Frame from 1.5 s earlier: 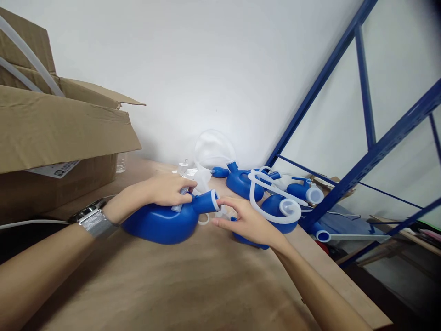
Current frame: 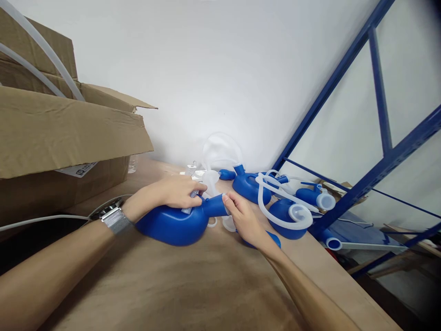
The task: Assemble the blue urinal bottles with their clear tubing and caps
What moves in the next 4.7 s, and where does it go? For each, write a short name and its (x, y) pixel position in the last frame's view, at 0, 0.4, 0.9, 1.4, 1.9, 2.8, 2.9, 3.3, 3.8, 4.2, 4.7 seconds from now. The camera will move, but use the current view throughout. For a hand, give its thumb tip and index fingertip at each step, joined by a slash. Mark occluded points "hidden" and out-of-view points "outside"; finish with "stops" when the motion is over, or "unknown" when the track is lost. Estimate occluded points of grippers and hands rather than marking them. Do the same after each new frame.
left hand: (199, 200)/(198, 199) (200, 201)/(199, 199) (208, 218)/(203, 203) stops
right hand: (223, 194)/(230, 209) (223, 193)/(231, 208) (230, 211)/(233, 213) (231, 221)/(231, 217) (234, 223)/(232, 216) (233, 216)/(225, 188) (232, 216)/(222, 190) (233, 217)/(223, 207) (232, 217)/(231, 227) (235, 218)/(235, 222) (238, 218)/(237, 228)

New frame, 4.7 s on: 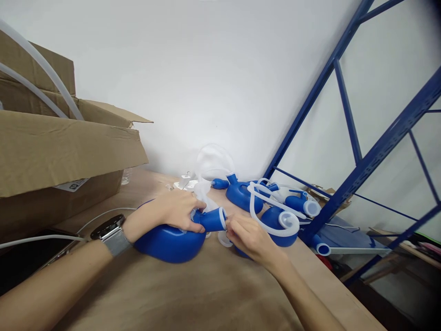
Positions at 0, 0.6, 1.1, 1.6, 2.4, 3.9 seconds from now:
large blue urinal bottle: (172, 240) (171, 240) (173, 239) (172, 238) (174, 237) (180, 228)
white plastic ring: (223, 218) (223, 217) (224, 218) (222, 220) (222, 218) (225, 227)
left hand: (203, 231)/(197, 215) (204, 231)/(197, 215) (201, 232)/(199, 217) (202, 232)/(197, 218) (202, 228)/(205, 207) (217, 239)/(229, 213)
right hand: (231, 228)/(230, 238) (231, 229)/(228, 230) (226, 209)/(223, 209) (224, 216)/(222, 209) (228, 217)/(226, 213) (223, 222)/(229, 241)

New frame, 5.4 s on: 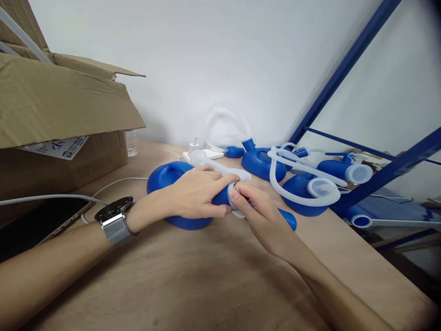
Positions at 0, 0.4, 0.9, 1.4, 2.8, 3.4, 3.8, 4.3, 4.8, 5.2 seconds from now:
left hand: (230, 208)/(235, 187) (230, 208)/(239, 182) (232, 208)/(239, 182) (230, 203)/(236, 182) (225, 185)/(240, 184) (224, 184)/(233, 183) (222, 184)/(226, 185) (223, 187)/(223, 189) (225, 187)/(227, 186) (230, 186)/(233, 184)
right hand: (230, 188)/(243, 209) (240, 211)/(232, 206) (240, 208)/(230, 203) (242, 205)/(239, 213) (248, 202)/(241, 206) (246, 204)/(241, 203) (241, 202)/(236, 197) (241, 206)/(237, 201) (241, 203)/(229, 205) (243, 205)/(232, 206)

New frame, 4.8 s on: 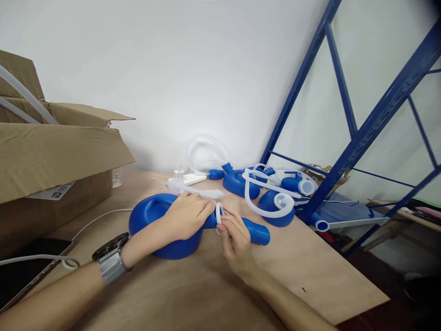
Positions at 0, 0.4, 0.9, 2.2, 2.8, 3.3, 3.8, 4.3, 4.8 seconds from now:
large blue urinal bottle: (165, 226) (165, 227) (169, 233) (173, 235) (172, 233) (165, 222) (161, 223) stops
white plastic ring: (220, 214) (221, 215) (217, 215) (226, 218) (231, 222) (212, 200) stops
left hand: (208, 210)/(211, 208) (212, 209)/(215, 206) (198, 229)/(196, 203) (205, 233)/(200, 208) (205, 228)/(201, 203) (198, 209)/(192, 193) (188, 214)/(188, 189) (191, 213)/(190, 191) (192, 215)/(191, 192)
right hand: (222, 223)/(212, 226) (223, 224)/(214, 226) (207, 222)/(211, 198) (215, 222)/(221, 204) (222, 224)/(227, 206) (207, 205)/(205, 190) (204, 202)/(201, 191) (202, 201)/(200, 184) (199, 209)/(204, 183)

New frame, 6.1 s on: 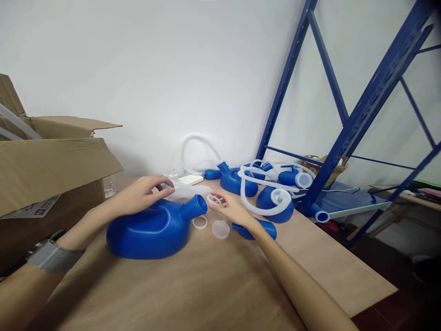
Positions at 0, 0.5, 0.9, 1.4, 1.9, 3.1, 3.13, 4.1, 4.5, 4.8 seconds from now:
large blue urinal bottle: (150, 231) (150, 231) (150, 231) (149, 232) (145, 234) (136, 241) (136, 242) (139, 242) (140, 243) (128, 239)
white plastic ring: (214, 200) (208, 215) (208, 215) (208, 215) (208, 215) (194, 209) (193, 209) (191, 210) (194, 208) (182, 199)
small blue receiver cup: (256, 230) (256, 230) (256, 230) (247, 223) (236, 222) (246, 224) (246, 224) (246, 224) (246, 224) (241, 222)
round clear cap: (220, 229) (220, 229) (220, 229) (211, 227) (213, 222) hidden hidden hidden hidden (222, 227)
left hand: (176, 188)/(174, 190) (175, 178)/(175, 172) (182, 198)/(184, 184) (174, 217)/(176, 190) (165, 228)/(170, 194) (176, 221)/(172, 197) (176, 221)/(171, 198) unknown
right hand: (209, 204)/(209, 193) (216, 205)/(212, 194) (234, 241)/(224, 218) (206, 237)/(205, 215) (212, 229)/(214, 228) (187, 215)/(182, 197) (185, 216)/(181, 196) (178, 214)/(181, 187) (183, 218)/(190, 182) (223, 235)/(216, 207)

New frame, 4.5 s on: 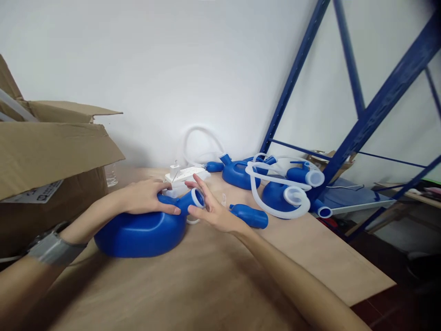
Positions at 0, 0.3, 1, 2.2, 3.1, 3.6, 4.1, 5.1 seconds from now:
large blue urinal bottle: (143, 231) (131, 227) (126, 219) stops
white plastic ring: (198, 199) (185, 189) stops
white plastic ring: (193, 218) (193, 218) hidden (217, 199) (225, 205) (227, 208) (225, 202) (224, 198)
small blue receiver cup: (249, 216) (244, 214) (243, 212) (233, 199) (236, 207) (236, 211) (238, 206) (238, 201)
left hand: (181, 209)/(175, 188) (169, 201)/(164, 187) (197, 218)/(200, 219) (220, 194)/(217, 190) (229, 215)/(232, 195) (224, 219)/(232, 205) (232, 217)/(232, 193) (221, 228)/(222, 220)
right hand: (186, 209)/(193, 172) (225, 226)/(218, 198) (233, 220)/(230, 200) (243, 191)/(237, 189) (230, 217)/(229, 197) (235, 218)/(229, 201) (230, 217)/(234, 193) (232, 207)/(236, 193)

